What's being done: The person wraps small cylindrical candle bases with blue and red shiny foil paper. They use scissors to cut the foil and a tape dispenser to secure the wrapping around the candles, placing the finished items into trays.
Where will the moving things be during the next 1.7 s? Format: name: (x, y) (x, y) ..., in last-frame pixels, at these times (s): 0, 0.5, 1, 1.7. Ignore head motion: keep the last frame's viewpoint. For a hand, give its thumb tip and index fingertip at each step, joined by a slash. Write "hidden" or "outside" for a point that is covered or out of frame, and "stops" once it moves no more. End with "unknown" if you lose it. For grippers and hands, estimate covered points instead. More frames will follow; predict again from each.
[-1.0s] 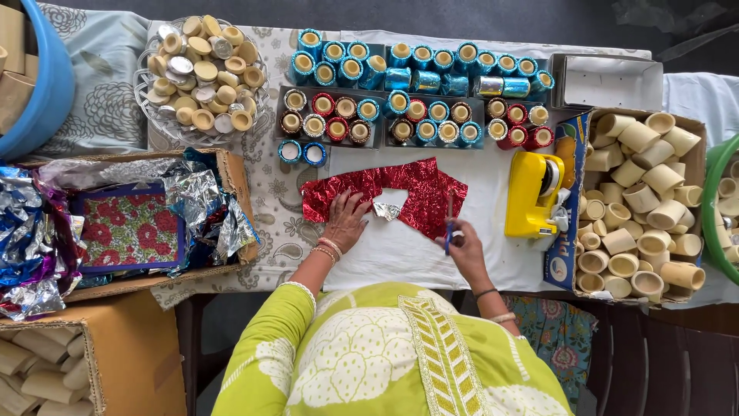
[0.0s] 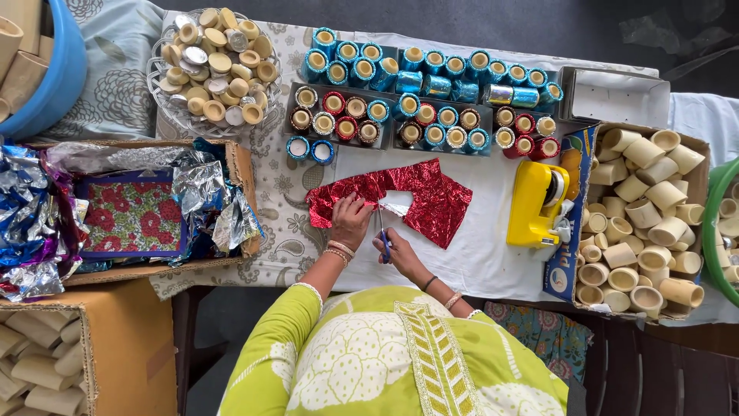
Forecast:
blue-handled scissors: (383, 237) (386, 234) (387, 226) (385, 215)
right hand: (375, 240)/(379, 243) (377, 237)/(384, 240) (376, 236)/(382, 235) (375, 223)/(382, 222)

